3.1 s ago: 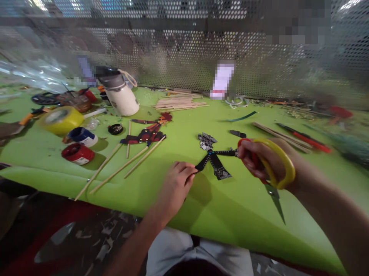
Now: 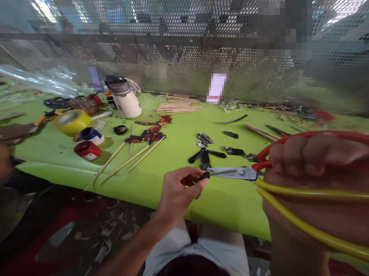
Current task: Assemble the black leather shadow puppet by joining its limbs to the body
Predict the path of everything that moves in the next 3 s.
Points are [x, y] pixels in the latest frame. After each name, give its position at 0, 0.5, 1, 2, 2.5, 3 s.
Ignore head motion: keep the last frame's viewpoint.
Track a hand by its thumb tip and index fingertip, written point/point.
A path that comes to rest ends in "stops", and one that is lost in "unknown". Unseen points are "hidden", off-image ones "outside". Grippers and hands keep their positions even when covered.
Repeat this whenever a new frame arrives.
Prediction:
red and yellow handled scissors: hidden hidden [283, 208] [257, 208] [249, 194] [247, 193]
small black puppet arm piece: [202, 177] [202, 177] [206, 185] [204, 191] stops
left hand: [208, 180]/[205, 176] [208, 182]/[205, 177] [208, 183]/[213, 185] [205, 188]/[205, 197] [200, 187]/[204, 194] [201, 186]/[204, 195]

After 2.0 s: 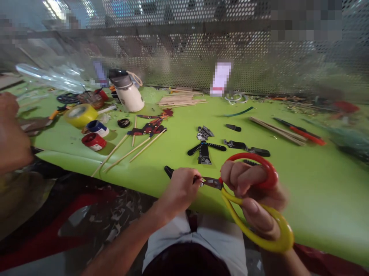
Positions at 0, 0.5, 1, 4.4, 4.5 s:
red and yellow handled scissors: [242, 195] [238, 183] [238, 182] [204, 128] [199, 122]
small black puppet arm piece: [200, 182] [200, 181] [200, 181] [184, 151] [184, 150]
left hand: [201, 179]/[201, 188] [197, 179]/[200, 185] [198, 178]/[200, 186] [187, 150]/[188, 149] [187, 148]/[186, 148]
right hand: [238, 196]/[244, 197] [223, 183]/[237, 169] [224, 188]/[241, 171] [185, 120]/[200, 113] [186, 116]/[197, 109]

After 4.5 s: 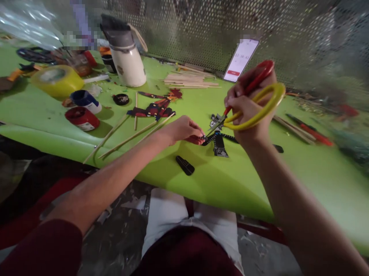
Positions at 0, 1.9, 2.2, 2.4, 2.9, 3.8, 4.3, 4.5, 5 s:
red and yellow handled scissors: [243, 106] [232, 115] [228, 120] [228, 120] [228, 122] [230, 123] [228, 126] [227, 127] [225, 129]
right hand: [225, 95]/[245, 87] [229, 98]/[229, 91] [238, 107]/[238, 94] unknown

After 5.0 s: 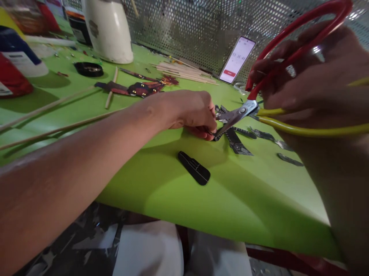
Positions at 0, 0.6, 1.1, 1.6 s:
red and yellow handled scissors: [280, 90] [292, 96] [302, 94] [292, 100]
black shadow puppet body: [232, 136] [236, 135] [237, 136] [242, 135]
small black puppet arm piece: [210, 133] [203, 134] [200, 137] hidden
left hand: [215, 129]/[216, 131] [212, 133]/[209, 129] [210, 137]/[206, 134] [212, 142]/[211, 145]
right hand: [277, 95]/[304, 38] [277, 113]/[329, 31] [284, 114]/[339, 31] [274, 106]/[319, 42]

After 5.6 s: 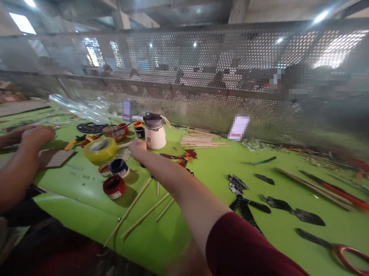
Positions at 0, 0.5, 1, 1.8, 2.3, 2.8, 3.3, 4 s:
black shadow puppet body: hidden hidden [246, 214] [245, 196] [247, 195] [248, 197] stops
right hand: [127, 153]/[129, 148] [123, 152]/[126, 147] [149, 161]/[150, 164] [234, 213]/[239, 215] [239, 220]/[237, 215] [240, 219]/[238, 215] [240, 218]/[238, 215] [238, 219]/[238, 220]

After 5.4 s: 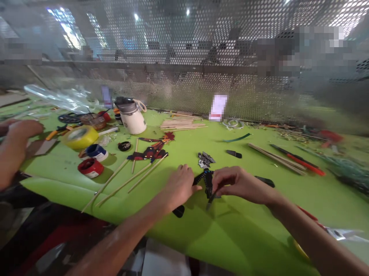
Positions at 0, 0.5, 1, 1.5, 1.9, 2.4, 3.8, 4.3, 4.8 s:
black shadow puppet body: [207, 176] [211, 179] [210, 184] [210, 185] [210, 182] [207, 181] [207, 181] [209, 180] [213, 183]
small black puppet arm piece: [195, 182] [194, 180] [195, 183] [199, 186] [200, 189] [200, 191] [200, 191] [200, 185] [201, 185]
left hand: [199, 185]/[192, 182] [197, 184]/[198, 180] [201, 186]/[206, 179] [201, 187]/[203, 184] [201, 187]/[207, 185] [200, 189]/[206, 187] [199, 189]/[204, 190] [199, 186]/[203, 183] [204, 189]/[201, 181]
right hand: [214, 191]/[214, 192] [210, 188]/[209, 187] [209, 187]/[206, 187] [206, 189]/[204, 189] [207, 191]/[204, 189] [205, 189]/[204, 190] [204, 189]/[203, 189] [203, 186]/[201, 179] [201, 183]/[203, 184]

